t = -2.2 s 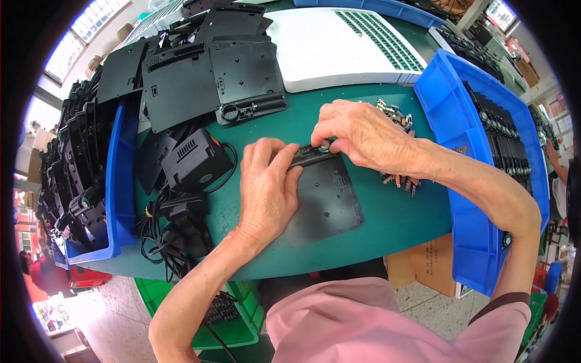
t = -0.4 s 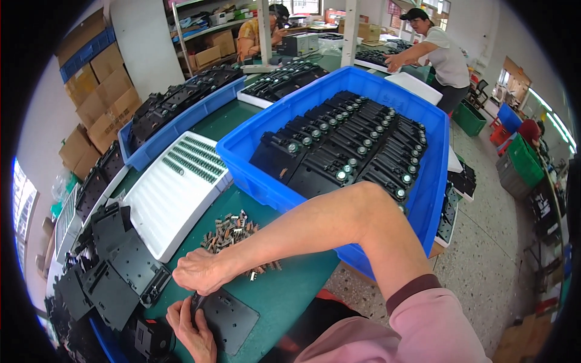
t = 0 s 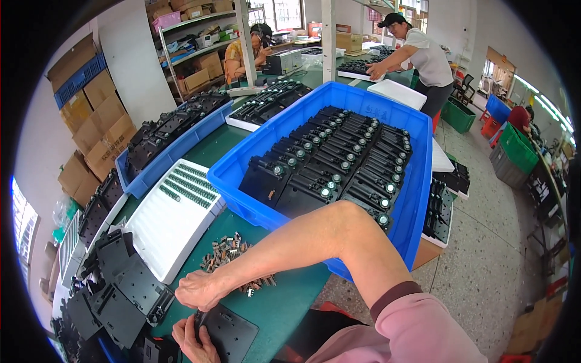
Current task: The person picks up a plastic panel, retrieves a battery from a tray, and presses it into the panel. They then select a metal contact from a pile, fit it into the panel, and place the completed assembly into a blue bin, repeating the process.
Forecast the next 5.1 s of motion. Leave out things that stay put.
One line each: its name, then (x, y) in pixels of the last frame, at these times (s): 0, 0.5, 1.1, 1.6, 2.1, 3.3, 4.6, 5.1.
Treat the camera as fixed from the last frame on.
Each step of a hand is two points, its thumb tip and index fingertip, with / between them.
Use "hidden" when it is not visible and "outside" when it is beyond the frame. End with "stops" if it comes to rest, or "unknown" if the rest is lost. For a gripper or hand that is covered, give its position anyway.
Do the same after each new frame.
right hand: (205, 304)/(200, 305) (207, 302)/(202, 304) (206, 302)/(201, 305) (207, 302)/(201, 305) (213, 299)/(206, 299) (215, 300)/(203, 295) (183, 192)/(183, 162) (224, 305)/(214, 299)

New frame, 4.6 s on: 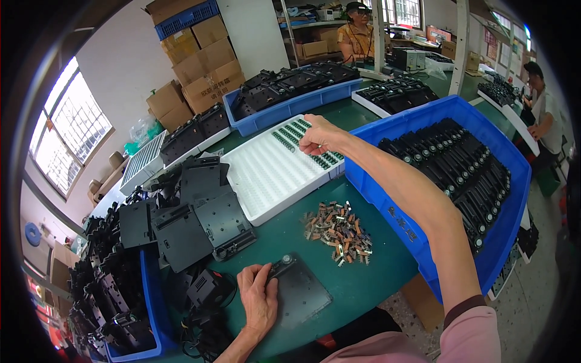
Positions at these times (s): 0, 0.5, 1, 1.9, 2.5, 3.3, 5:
right hand: (301, 146)/(306, 118) (306, 267)/(294, 257) (297, 281)/(286, 274) (354, 307)/(331, 297) (319, 184)/(310, 175) (304, 205)/(298, 197) (318, 226)/(316, 225)

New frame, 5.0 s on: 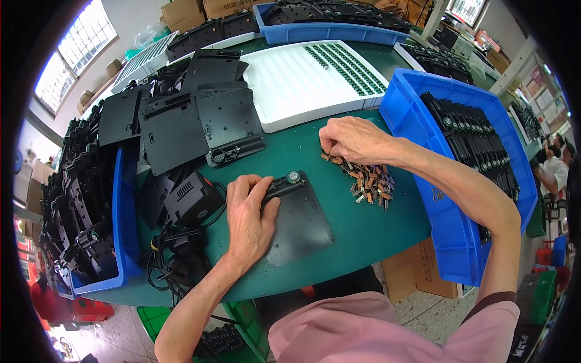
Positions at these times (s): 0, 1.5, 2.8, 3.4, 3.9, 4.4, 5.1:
black plastic panel: (296, 218) (298, 216) (295, 219) (294, 219) (293, 219) (294, 219) (318, 198)
copper metal contact: hidden (312, 167) (313, 206) (314, 206) (313, 207) (313, 207) (337, 187)
left hand: (274, 204)/(270, 180) (275, 203)/(272, 179) (278, 201)/(272, 179) (276, 200)/(272, 180) (272, 198)/(270, 182) (272, 200)/(271, 183) (249, 194)/(230, 159)
right hand: (339, 152)/(336, 152) (316, 171)/(304, 165) (320, 210)/(311, 206) (326, 207)/(317, 204) (326, 202)/(315, 195) (309, 182)/(296, 161) (328, 165)/(318, 146)

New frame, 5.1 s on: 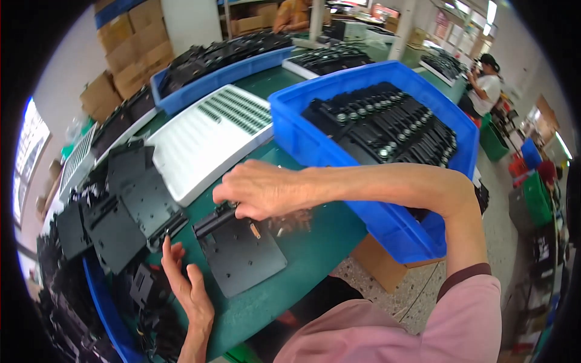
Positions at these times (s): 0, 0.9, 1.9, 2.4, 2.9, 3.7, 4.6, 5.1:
black plastic panel: (239, 250) (391, 145) (322, 125) (320, 121) (325, 116) stops
copper metal contact: (255, 231) (417, 152) (329, 138) (329, 138) hidden hidden hidden hidden
black plastic panel: (113, 234) (113, 234) (113, 234) (113, 234) (113, 234) (113, 234) (181, 202) (208, 224)
left hand: (191, 264)/(167, 239) (187, 255)/(175, 237) (201, 260)/(188, 244) (202, 262)/(191, 244) (224, 258)/(211, 241) (230, 258)/(219, 241) (216, 262)/(202, 242) (225, 263)/(193, 229)
right hand: (243, 215)/(229, 201) (426, 132)/(423, 117) (338, 120)/(341, 108) (335, 124)/(341, 105) (256, 173)/(249, 158) (131, 232)/(105, 196) (180, 178)/(168, 162) (205, 220)/(188, 190)

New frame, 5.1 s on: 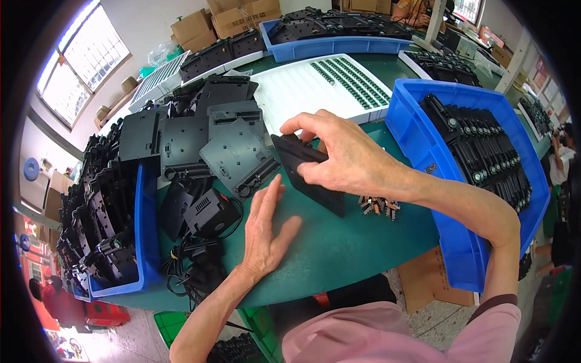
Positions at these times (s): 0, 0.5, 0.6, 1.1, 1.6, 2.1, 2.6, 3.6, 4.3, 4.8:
black plastic panel: (309, 174) (296, 219) (296, 225) (305, 236) (313, 239) (317, 236) stops
button battery on green board: hidden hidden hidden hidden hidden hidden (333, 83) (315, 103) (314, 195) (315, 195)
left hand: (296, 220)/(278, 176) (262, 209)/(286, 194) (264, 206)/(286, 194) (249, 204)/(254, 192) (292, 224)/(290, 201) (296, 223)/(293, 201) (299, 227)/(296, 203) (296, 222)/(293, 200) stops
right hand: (304, 171)/(293, 136) (292, 206)/(291, 170) (304, 211)/(302, 178) (322, 207)/(320, 195) (322, 207)/(325, 195) (333, 95)/(331, 91) (340, 85)/(332, 82) (313, 111)/(307, 107) (321, 199)/(317, 193) (323, 195)/(316, 189)

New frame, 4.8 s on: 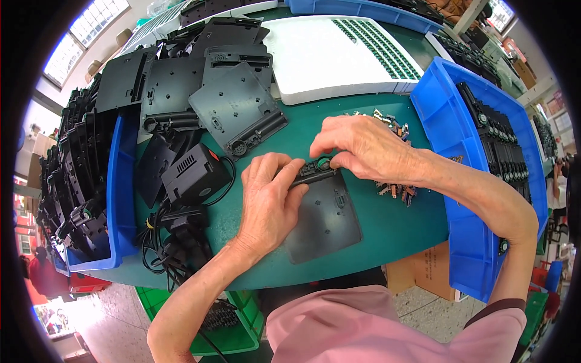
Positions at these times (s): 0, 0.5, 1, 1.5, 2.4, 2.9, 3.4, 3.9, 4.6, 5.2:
black plastic panel: (320, 212) (326, 210) (305, 213) (303, 214) (318, 215) stops
button battery on green board: (323, 162) (327, 156) (314, 159) (302, 163) (320, 167) stops
left hand: (299, 192)/(301, 164) (302, 186)/(302, 161) (285, 193)/(285, 166) (282, 191)/(283, 166) (295, 193)/(298, 166) (297, 193)/(300, 166) unknown
right hand: (333, 164)/(325, 156) (336, 159)/(326, 149) (318, 163)/(307, 156) (317, 164)/(298, 160) (332, 171)/(324, 164) (339, 175)/(330, 163) (339, 166)/(327, 160) (338, 165)/(328, 160) (353, 129)/(342, 126) (358, 138)/(359, 135)

